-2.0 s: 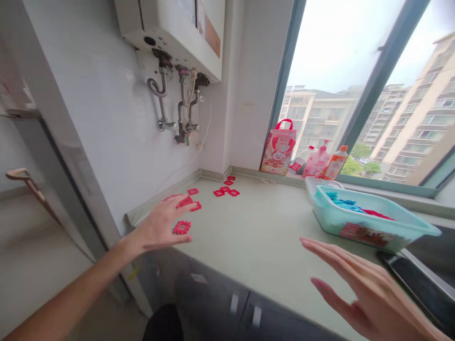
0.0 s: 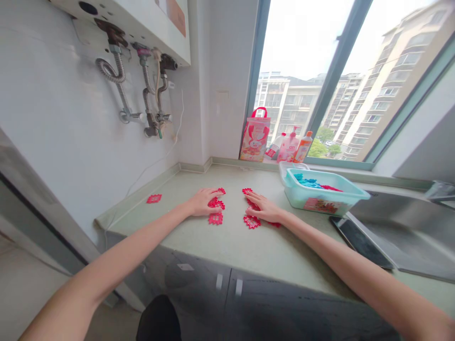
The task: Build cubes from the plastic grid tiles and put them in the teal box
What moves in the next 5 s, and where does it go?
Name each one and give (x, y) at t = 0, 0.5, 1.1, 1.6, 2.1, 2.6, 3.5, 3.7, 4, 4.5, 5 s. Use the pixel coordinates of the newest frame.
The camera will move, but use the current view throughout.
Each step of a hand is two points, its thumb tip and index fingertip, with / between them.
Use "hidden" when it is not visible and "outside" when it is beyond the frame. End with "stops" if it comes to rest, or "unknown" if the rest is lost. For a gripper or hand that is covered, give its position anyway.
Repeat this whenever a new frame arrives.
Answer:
pile of red grid tiles: (216, 204) (226, 195) stops
red grid tile: (154, 199) (170, 201) (189, 203) (196, 208) (195, 210) (194, 212) (219, 217) stops
red grid tile: (274, 224) (283, 221) (283, 215) (282, 213) (278, 206) (263, 208) stops
left hand: (221, 211)/(224, 195) (175, 197)/(174, 191) (189, 212)/(188, 208) (194, 215)/(195, 204) (195, 215)/(194, 208) (196, 217)/(194, 209) (218, 221)/(223, 212) (216, 222)/(222, 212) stops
right hand: (244, 210)/(242, 196) (271, 205)/(266, 202) (286, 222)/(289, 218) (281, 219)/(277, 210) (275, 211)/(272, 204) (266, 211)/(262, 204) (269, 214)/(264, 208) (269, 214)/(264, 209) (270, 211)/(263, 205) (261, 208)/(256, 198) (261, 201)/(256, 199)

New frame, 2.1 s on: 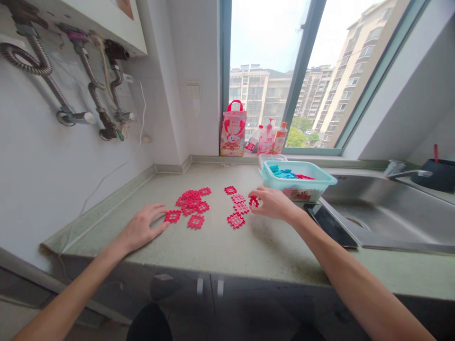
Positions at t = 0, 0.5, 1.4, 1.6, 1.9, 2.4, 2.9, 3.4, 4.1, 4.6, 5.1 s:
red grid tile: (172, 216) (171, 218) (197, 220) (197, 221) (196, 222) (196, 222) (196, 223) (205, 225) (234, 219) (234, 223) (228, 226)
red grid tile: (196, 222) (196, 222) (196, 222) (196, 222) (196, 222) (196, 223) (196, 223) (205, 226) (235, 219) (234, 224) (228, 228)
red grid tile: (255, 202) (239, 206) stops
left hand: (169, 222)/(169, 214) (170, 225)/(169, 216) (193, 226)/(198, 215) (192, 226)/(198, 216) (191, 228)/(198, 215) (192, 229)/(198, 217) (190, 228)/(197, 216) (200, 231)/(206, 217) (236, 226)/(229, 215) (234, 232)/(235, 217) (207, 190)/(205, 187)
right hand: (252, 207)/(250, 200) (242, 209)/(238, 202) (247, 211)/(242, 205) (247, 210)/(242, 206) (247, 207)/(240, 202) (238, 206)/(232, 196) (238, 198)/(234, 197) (239, 196)/(235, 196) (239, 196)/(234, 198) (240, 196)/(235, 198) (249, 199)/(240, 195)

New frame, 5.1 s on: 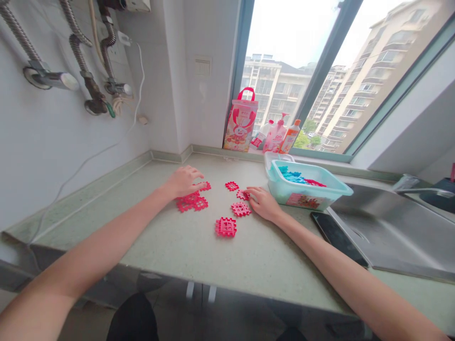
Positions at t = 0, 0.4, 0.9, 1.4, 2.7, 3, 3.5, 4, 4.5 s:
red grid tile: (204, 187) (206, 185) (227, 225) (226, 225) hidden hidden hidden hidden hidden
red grid tile: (243, 195) (244, 194) (244, 193) (240, 200) (241, 207) (241, 207) (241, 207) hidden hidden
stack of red grid tiles: hidden hidden hidden hidden (227, 224) (231, 228) (231, 228) (245, 232) (237, 229)
left hand: (207, 185)/(204, 182) (208, 190)/(207, 182) (225, 237)/(237, 217) (209, 184)/(208, 187) (227, 236)/(229, 219) (224, 221)/(222, 211) (189, 190)/(193, 183) (189, 192)/(189, 187) (189, 193)/(188, 187)
right hand: (251, 199)/(242, 194) (247, 198)/(242, 193) (248, 198)/(245, 189) (248, 206)/(242, 199) (248, 202)/(240, 195) (247, 201)/(241, 194) (248, 196)/(242, 194) (246, 249)/(238, 225) (238, 243)/(234, 225)

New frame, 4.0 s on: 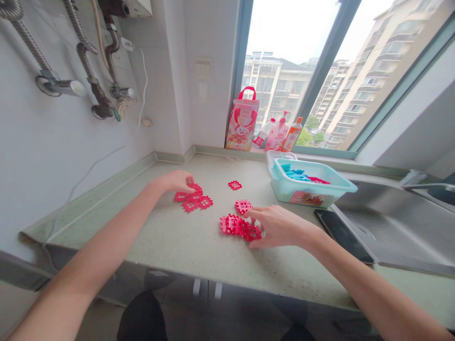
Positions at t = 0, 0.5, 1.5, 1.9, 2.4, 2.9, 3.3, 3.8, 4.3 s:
red grid tile: (244, 207) (244, 207) (244, 207) (244, 207) (244, 207) (244, 207) (244, 208) (252, 202) (327, 168)
stack of red grid tiles: (250, 230) (242, 227) (239, 221) (312, 165) (326, 173) (316, 180) (316, 180) (316, 180) hidden
left hand: (193, 192)/(192, 187) (193, 192)/(192, 187) (193, 192)/(192, 187) (193, 192)/(192, 187) (193, 192)/(193, 187) (194, 192)/(193, 187) (204, 191)/(202, 186) (196, 187)/(190, 186) (190, 203)/(190, 192)
right hand: (251, 246)/(242, 223) (243, 240)/(238, 223) (241, 229)/(233, 214) (306, 169)/(311, 158) (317, 174)/(325, 172) (316, 166)/(318, 161) (244, 219)/(234, 201) (253, 208)/(242, 202) (318, 170)/(323, 168)

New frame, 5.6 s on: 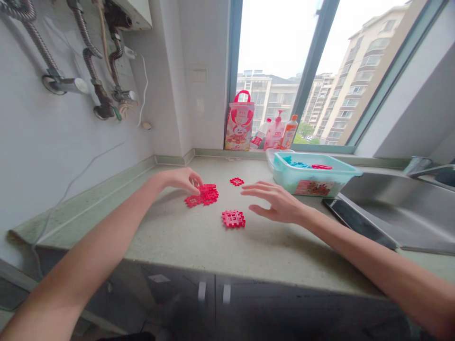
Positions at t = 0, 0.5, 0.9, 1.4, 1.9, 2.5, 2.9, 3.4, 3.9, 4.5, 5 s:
pile of red grid tiles: (203, 195) (209, 196) (219, 200) (219, 201) (221, 204) (220, 204) (220, 204) (218, 204) (214, 209) (220, 199) (223, 200)
red grid tile: (237, 181) (237, 181) (237, 181) (236, 182) (230, 192) (231, 190) hidden hidden hidden hidden hidden
red grid tile: (233, 219) (245, 214) (242, 175) (237, 179) (231, 191) (231, 188) hidden hidden hidden hidden hidden
left hand: (198, 195)/(201, 190) (203, 204)/(208, 194) (213, 209)/(220, 198) (212, 210)/(218, 198) (216, 210)/(221, 199) (210, 206)/(214, 198) (208, 217)/(208, 204) (207, 210)/(210, 201) (201, 214)/(208, 203) (207, 207)/(212, 196) (201, 200)/(200, 194)
right hand: (252, 206)/(242, 194) (245, 219)/(236, 212) (237, 178)/(237, 175) (232, 183)/(231, 180) (232, 195)/(228, 189) (232, 195)/(227, 187) (231, 206)/(224, 197) (230, 196)/(225, 187) (226, 198)/(221, 188) (223, 209)/(220, 193) (225, 208)/(219, 198)

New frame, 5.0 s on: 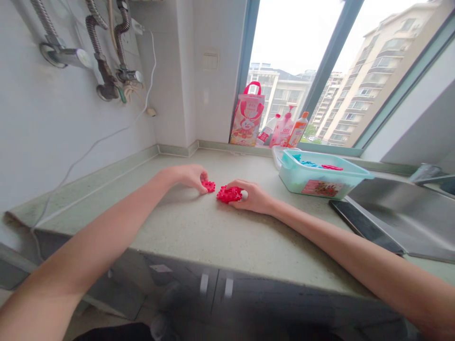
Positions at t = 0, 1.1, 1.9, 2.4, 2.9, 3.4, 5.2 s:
pile of red grid tiles: (229, 195) (230, 195) (232, 190) (320, 144) (327, 159) stops
left hand: (206, 194)/(204, 187) (221, 198)/(225, 191) (209, 164)/(207, 172) (209, 164)/(206, 173) (208, 164)/(206, 172) (209, 166)/(206, 173) (212, 174)/(202, 178)
right hand: (230, 203)/(224, 192) (228, 208)/(220, 188) (232, 196)/(223, 185) (312, 152)/(314, 145) (321, 158)/(325, 155) (275, 173)/(266, 169) unknown

